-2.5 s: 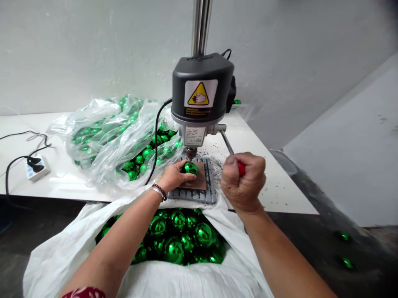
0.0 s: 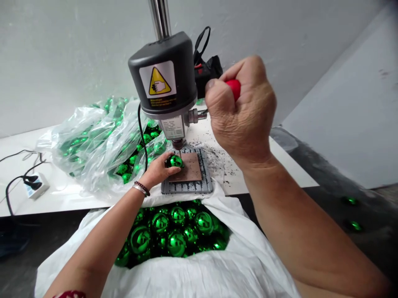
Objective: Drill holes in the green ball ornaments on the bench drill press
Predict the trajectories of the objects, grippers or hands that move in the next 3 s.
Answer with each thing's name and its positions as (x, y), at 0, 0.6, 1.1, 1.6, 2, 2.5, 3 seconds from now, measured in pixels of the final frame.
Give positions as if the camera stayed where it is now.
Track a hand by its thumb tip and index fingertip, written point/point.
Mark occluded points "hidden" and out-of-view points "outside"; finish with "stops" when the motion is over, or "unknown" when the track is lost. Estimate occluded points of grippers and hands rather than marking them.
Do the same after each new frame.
drill press lever with red knob: (232, 89) (232, 92) (234, 94) (234, 105) (236, 113) (237, 124) (229, 146)
green ball ornament: (175, 162) (179, 161) (182, 163) stops
left hand: (179, 169)/(174, 155) (183, 169)/(180, 152) (187, 170)/(183, 155) (188, 171)/(186, 158) stops
right hand: (211, 80)/(223, 92) (212, 82)/(224, 93) (213, 85)/(224, 94) (212, 99)/(217, 104) (214, 109)/(219, 111) (215, 121)/(222, 125) (212, 140)/(216, 140)

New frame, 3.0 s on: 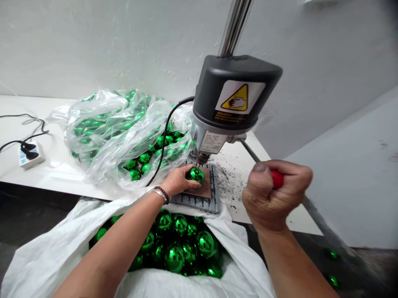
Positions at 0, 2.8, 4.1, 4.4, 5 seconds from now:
drill press lever with red knob: (275, 178) hidden (306, 133) stops
green ball ornament: hidden (134, 162) (183, 172) (187, 172) (186, 169)
left hand: (200, 186)/(198, 169) (138, 173)/(138, 156) (190, 181)/(185, 166) (192, 182)/(192, 165) (193, 175)/(189, 165)

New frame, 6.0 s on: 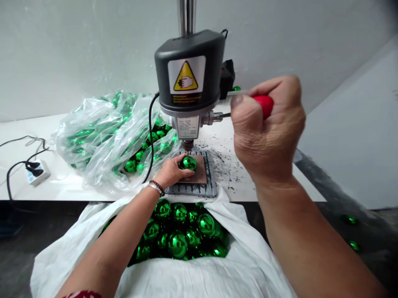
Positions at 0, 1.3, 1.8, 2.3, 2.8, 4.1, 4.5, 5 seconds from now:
drill press lever with red knob: (263, 106) (261, 97) (263, 79) (264, 81) (266, 86) (261, 87) (261, 88) (264, 94)
green ball ornament: (188, 164) (188, 164) (162, 189) (133, 256) stops
green ball ornament: hidden hidden hidden hidden (133, 162) (178, 162) (184, 163) (187, 163)
left hand: (194, 173)/(191, 156) (192, 173)/(189, 162) (161, 203)/(163, 178) (120, 183)/(130, 175) (133, 168)/(134, 158) (185, 170)/(179, 154) (188, 173)/(185, 155) (192, 170)/(188, 154)
right hand: (239, 97)/(246, 104) (236, 94)/(240, 105) (243, 71)/(240, 84) (238, 80)/(240, 86) (237, 79)/(241, 87) (233, 76)/(250, 87) (233, 77)/(250, 87) (241, 83)/(248, 93)

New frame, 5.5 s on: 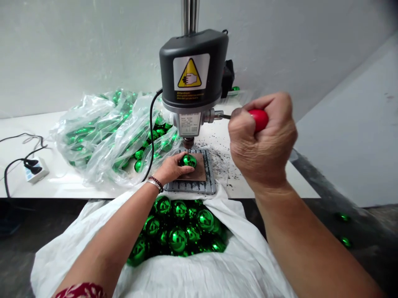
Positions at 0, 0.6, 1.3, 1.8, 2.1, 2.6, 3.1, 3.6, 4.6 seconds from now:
drill press lever with red knob: (258, 120) (249, 139) (266, 79) (265, 81) (267, 82) (265, 88) (263, 88) (263, 92) (253, 128)
green ball ornament: (189, 162) (188, 163) (183, 168) (153, 219) (160, 243) stops
green ball ornament: hidden hidden hidden hidden (137, 158) (143, 154) (179, 159) (185, 161) (188, 163)
left hand: (193, 169)/(190, 154) (193, 170)/(191, 158) (186, 179)/(186, 165) (145, 230)/(156, 199) (139, 165)/(142, 163) (148, 160)/(148, 148) (183, 160)/(175, 153) (189, 167)/(183, 153) (193, 170)/(189, 157)
right hand: (239, 109)/(245, 114) (234, 129)/(236, 133) (240, 71)/(247, 85) (243, 75)/(244, 85) (243, 77)/(243, 85) (240, 78)/(243, 90) (237, 79)/(248, 88) (237, 81)/(249, 90) (239, 120)/(239, 125)

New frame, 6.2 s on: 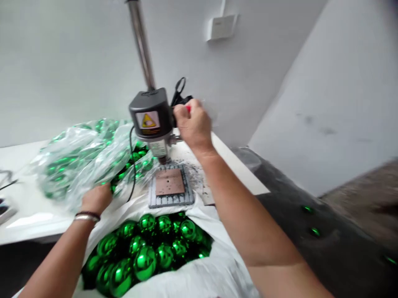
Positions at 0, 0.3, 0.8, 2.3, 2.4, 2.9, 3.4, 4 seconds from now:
drill press lever with red knob: (188, 109) (193, 110) (196, 111) (194, 114) (194, 114) (194, 116) (197, 139) (197, 154)
green ball ornament: hidden hidden (128, 174) (163, 176) (163, 175) (168, 178) stops
left hand: (109, 192)/(112, 193) (118, 174)/(119, 169) (130, 177)/(129, 170) (167, 177)/(163, 172) (168, 179)/(164, 172) (173, 183)/(167, 173) stops
right hand: (177, 104)/(184, 114) (180, 108)/(186, 116) (182, 107)/(186, 116) (181, 109)/(188, 117) (180, 109)/(188, 117) (180, 112)/(189, 119) (185, 137)/(189, 139) (185, 149)/(188, 151)

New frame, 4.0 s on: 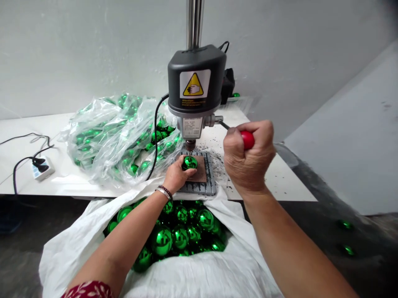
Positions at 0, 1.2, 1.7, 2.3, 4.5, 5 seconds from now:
drill press lever with red knob: (247, 140) (254, 65) (252, 63) (246, 71) stops
green ball ornament: (190, 164) (183, 168) (160, 176) hidden hidden hidden
white sack of green ornaments: (172, 247) (172, 247) (172, 247) (172, 247) (144, 250) (143, 238)
left hand: (196, 170)/(191, 160) (189, 176)/(184, 163) (164, 187)/(157, 168) (132, 177)/(129, 161) unknown
right hand: (234, 130)/(236, 134) (241, 60)/(242, 81) (236, 55)/(233, 82) (228, 139)/(235, 140) (149, 236)/(146, 221) (199, 147)/(203, 147)

